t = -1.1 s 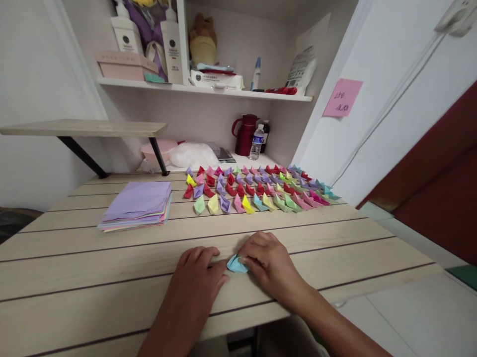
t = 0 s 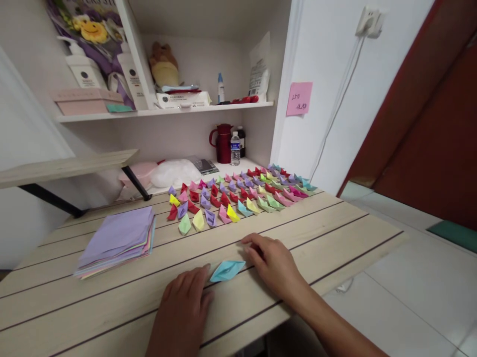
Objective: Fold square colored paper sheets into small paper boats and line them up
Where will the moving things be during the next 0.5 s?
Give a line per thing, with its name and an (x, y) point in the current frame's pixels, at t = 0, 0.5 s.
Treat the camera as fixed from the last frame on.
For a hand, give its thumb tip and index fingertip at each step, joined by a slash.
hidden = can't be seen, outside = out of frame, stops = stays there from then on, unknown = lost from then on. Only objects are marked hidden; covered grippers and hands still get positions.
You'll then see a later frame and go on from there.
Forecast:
left hand: (204, 290)/(210, 270) (213, 297)/(214, 283)

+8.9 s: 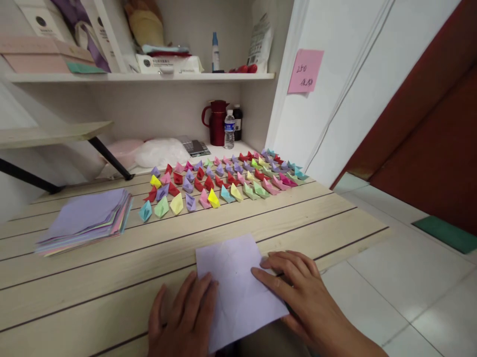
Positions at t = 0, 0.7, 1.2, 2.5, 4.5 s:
lavender paper sheet: (237, 289) (229, 263) (231, 264) (233, 281) (231, 275)
left hand: (194, 332)/(217, 287) (205, 281)/(194, 250) (206, 272)/(211, 251) (228, 327)/(237, 305) (232, 314)/(241, 289)
right hand: (277, 299)/(255, 274) (258, 261)/(251, 235) (252, 261)/(241, 232) (263, 282)/(257, 284) (259, 307)/(243, 274)

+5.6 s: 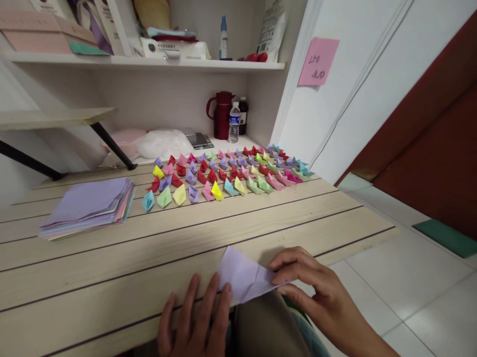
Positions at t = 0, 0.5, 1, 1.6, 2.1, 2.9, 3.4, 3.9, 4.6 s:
lavender paper sheet: (243, 277) (275, 286) (245, 279) (235, 279) (228, 273) (228, 269) (227, 270) (210, 275) (204, 248)
right hand: (279, 285)/(275, 289) (240, 257)/(243, 257) (213, 266)/(197, 261) (261, 308)/(245, 283) (231, 268)/(242, 266) (259, 234)/(246, 221) (261, 291)/(242, 273) (264, 236)/(248, 235) (215, 234)/(205, 234)

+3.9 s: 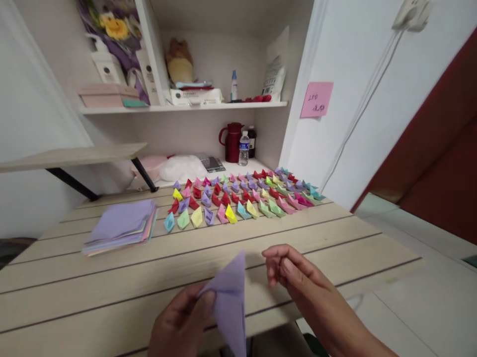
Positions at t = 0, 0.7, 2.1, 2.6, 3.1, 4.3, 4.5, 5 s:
lavender paper sheet: (231, 297) (226, 270) (228, 275) (226, 273) (234, 281) (244, 299) (244, 296) (239, 306)
left hand: (214, 294)/(218, 289) (218, 263)/(225, 263) (220, 262)/(223, 265) (219, 260)/(222, 262) (223, 273)/(225, 259) (225, 302)/(234, 287) (226, 303)/(231, 286) (216, 309)/(230, 282)
right hand: (280, 261)/(265, 260) (236, 257)/(226, 257) (238, 255)/(231, 243) (230, 261)/(230, 248) (230, 279)/(236, 275) (265, 303)/(245, 293) (262, 296)/(242, 276) (253, 300)/(237, 290)

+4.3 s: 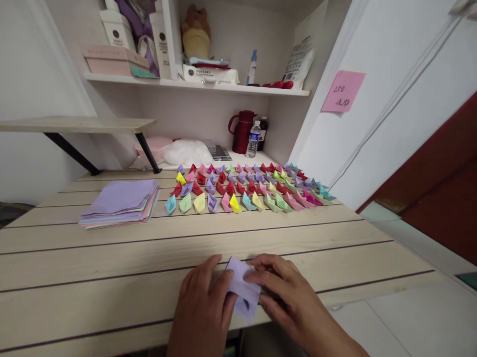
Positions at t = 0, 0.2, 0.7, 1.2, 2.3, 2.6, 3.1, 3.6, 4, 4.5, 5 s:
lavender paper sheet: (243, 288) (243, 285) (238, 294) (237, 296) (234, 306) stops
left hand: (224, 289)/(233, 275) (224, 289)/(230, 274) (213, 294)/(230, 269) (228, 327)/(238, 288) (216, 318)/(232, 291) (217, 303)/(229, 291) (213, 299)/(223, 284) (217, 311)/(229, 296) (224, 341)/(233, 300) (229, 329)/(234, 306) (228, 333)/(233, 306)
right hand: (265, 294)/(245, 282) (262, 287)/(244, 265) (253, 289)/(237, 278) (253, 303)/(235, 281) (251, 306)/(239, 289) (244, 341)/(231, 290) (245, 307)/(240, 294) (244, 297)/(242, 297) (243, 318)/(241, 298) (242, 332)/(240, 299) (244, 313)/(239, 297)

